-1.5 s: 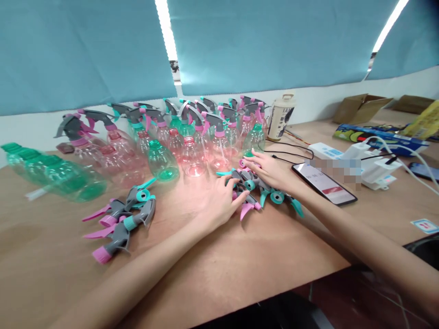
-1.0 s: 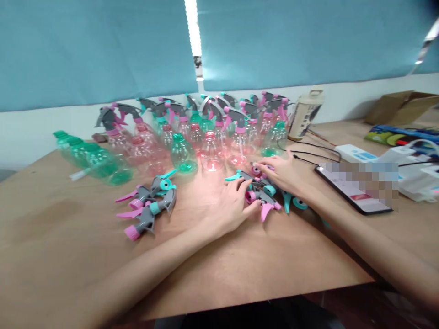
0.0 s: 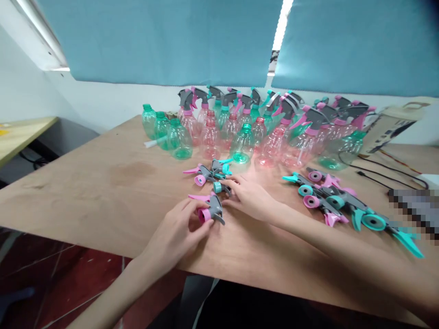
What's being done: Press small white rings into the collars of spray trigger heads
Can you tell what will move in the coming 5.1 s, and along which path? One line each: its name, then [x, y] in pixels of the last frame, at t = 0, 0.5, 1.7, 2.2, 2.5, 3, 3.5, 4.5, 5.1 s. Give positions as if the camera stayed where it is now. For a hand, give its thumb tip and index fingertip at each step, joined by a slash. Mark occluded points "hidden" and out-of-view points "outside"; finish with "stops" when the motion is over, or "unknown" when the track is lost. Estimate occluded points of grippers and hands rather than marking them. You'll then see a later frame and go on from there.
pink and grey spray trigger head: [211, 208] [272, 229] [289, 216] [290, 216] [290, 215] [289, 216] [288, 219] stops
small white ring: hidden [265, 220] [281, 201] [281, 201] [282, 200] [280, 202] [277, 205] [278, 189] [274, 190]
left hand: [210, 219]/[210, 212] [275, 231]/[273, 214] [280, 202]/[283, 199] [279, 204]/[283, 200] [275, 199]/[286, 200] [272, 196]/[280, 202] [277, 202]/[276, 206] [269, 190]/[275, 191] [268, 189]/[268, 189]
right hand: [223, 202]/[219, 183] [285, 214]/[272, 204] [283, 208]/[277, 197] [283, 209]/[276, 196] [283, 209]/[277, 197] [282, 210]/[276, 197] [280, 213]/[275, 204] [282, 212]/[279, 203] [283, 214]/[281, 205]

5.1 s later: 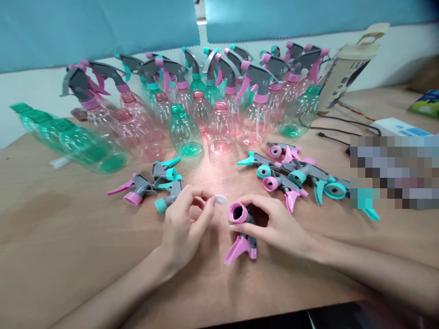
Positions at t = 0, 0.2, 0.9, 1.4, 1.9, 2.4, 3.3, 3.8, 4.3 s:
pink and grey spray trigger head: [244, 230] [243, 229] [243, 228] [244, 227] [242, 242] [244, 244] stops
small white ring: [220, 199] [213, 193] [212, 208] [217, 195] [235, 220] [240, 225] [244, 232] stops
left hand: [212, 200]/[212, 200] [211, 192]/[215, 186] [215, 203]/[215, 209] [217, 193]/[223, 196] [235, 219]/[227, 217] [236, 233]/[237, 228] [237, 266]/[247, 248] [231, 251]/[237, 234] [246, 254]/[243, 226]
right hand: [233, 229]/[232, 215] [233, 228]/[232, 214] [233, 227]/[232, 213] [233, 227]/[232, 212] [237, 235]/[227, 214] [240, 241]/[229, 212] [244, 241]/[232, 216] [244, 240]/[232, 218] [245, 236]/[233, 216]

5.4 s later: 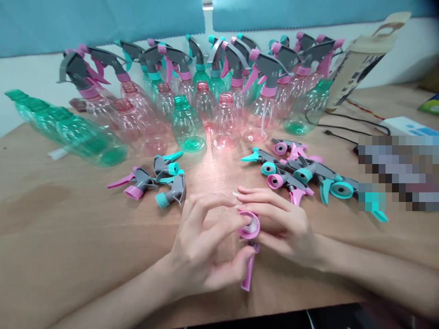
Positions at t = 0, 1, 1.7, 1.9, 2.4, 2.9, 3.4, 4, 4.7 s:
pink and grey spray trigger head: [250, 241] [356, 150] [315, 161] [310, 158] [305, 164] [323, 161] stops
teal and grey spray trigger head: [174, 190] [174, 190] [174, 190] [174, 190] [173, 195] [195, 212] [242, 214] [248, 210] [250, 210]
small white ring: hidden hidden hidden hidden hidden hidden [237, 221] [247, 214] [247, 214]
left hand: [246, 245]/[252, 225] [235, 217]/[242, 210] [234, 223]/[243, 215] [229, 231]/[239, 227] [161, 208]/[156, 195] [188, 231]/[193, 217] [242, 233]/[235, 216] [235, 232]/[245, 219] [236, 231]/[248, 212]
right hand: [249, 233]/[239, 213] [351, 142]/[338, 143] [311, 187]/[302, 163] [304, 175]/[302, 153] [300, 165]/[289, 153] [255, 206]/[247, 197] [246, 245]/[238, 215] [248, 223]/[242, 209] [251, 219]/[245, 209]

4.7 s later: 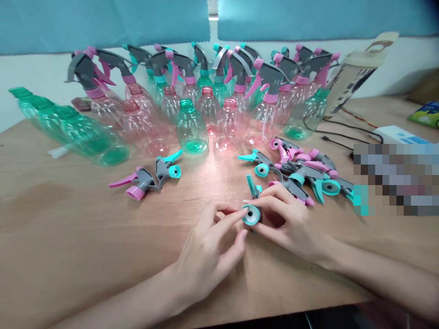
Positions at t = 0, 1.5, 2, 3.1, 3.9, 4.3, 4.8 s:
teal and grey spray trigger head: [252, 211] [247, 229] [254, 229] [254, 235] [251, 237] [250, 238] [249, 241]
small white ring: [250, 215] hidden [255, 231] [255, 239] [250, 242] [248, 242] [246, 247]
left hand: [240, 232]/[252, 212] [247, 236]/[259, 243] [241, 237]/[260, 235] [244, 244]/[260, 241] [246, 237]/[252, 237] [244, 237]/[246, 239] [241, 242]/[241, 244]
right hand: [254, 219]/[248, 210] [252, 248]/[241, 239] [256, 248]/[245, 234] [257, 254]/[243, 240] [253, 257]/[238, 238] [252, 259]/[242, 245] [252, 268]/[244, 251]

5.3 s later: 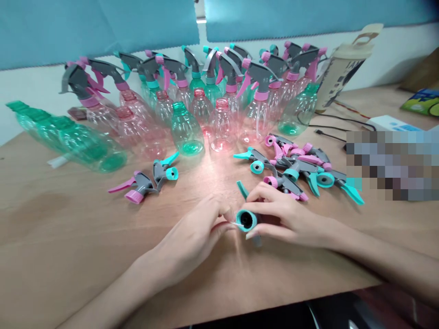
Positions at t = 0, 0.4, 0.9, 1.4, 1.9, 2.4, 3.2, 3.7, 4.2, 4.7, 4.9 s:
teal and grey spray trigger head: [248, 218] [250, 210] [246, 223] [249, 221] [249, 223] [251, 224] [250, 229] [250, 232] [252, 237] stops
small white ring: [235, 224] [228, 203] [243, 223] [249, 221] [248, 224] [250, 226] [248, 232] [249, 235] [251, 239] stops
left hand: [230, 223]/[230, 228] [219, 207]/[228, 202] [231, 229]/[249, 233] [234, 241]/[243, 222] [248, 255]/[248, 239] [256, 265]/[251, 238] [247, 249]/[245, 233] [255, 287]/[248, 249] [255, 284]/[246, 248] [261, 287]/[251, 253] [266, 304]/[255, 256]
right hand: [250, 235]/[241, 224] [251, 224]/[242, 214] [246, 242]/[235, 227] [248, 239]/[238, 222] [250, 240]/[239, 225] [253, 236]/[238, 220] [254, 240]/[240, 227] [254, 249]/[239, 231] [255, 251]/[240, 233] [259, 249]/[242, 232] [259, 252]/[241, 231]

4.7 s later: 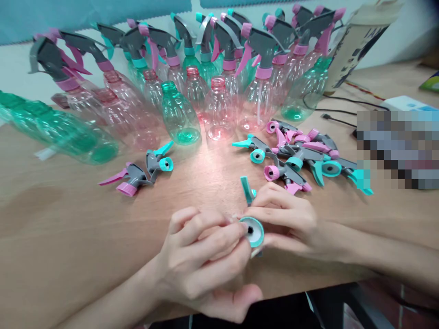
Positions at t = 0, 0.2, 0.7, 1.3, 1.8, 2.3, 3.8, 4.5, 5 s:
teal and grey spray trigger head: [252, 228] [251, 230] [250, 223] [254, 220] [252, 221] [249, 225] hidden hidden hidden
pink and grey spray trigger head: [131, 179] [131, 179] [131, 179] [131, 179] [131, 179] [131, 179] [128, 225] [241, 211] [244, 206]
small white ring: [251, 231] [251, 233] [250, 226] [253, 223] [250, 224] [248, 227] hidden hidden hidden
left hand: [259, 286]/[249, 248] [264, 304]/[252, 252] [264, 287]/[255, 239] [243, 253]/[251, 237] [250, 248]/[242, 224] [238, 242]/[242, 235] [131, 232]/[128, 223] [234, 220]/[231, 208] [237, 218]/[246, 206]
right hand: [257, 245]/[240, 227] [257, 248]/[238, 226] [254, 237]/[242, 220] [257, 228]/[242, 209] [253, 232]/[243, 215] [251, 237]/[240, 220] [168, 249]/[158, 220] [238, 228]/[229, 205] [248, 223]/[235, 199]

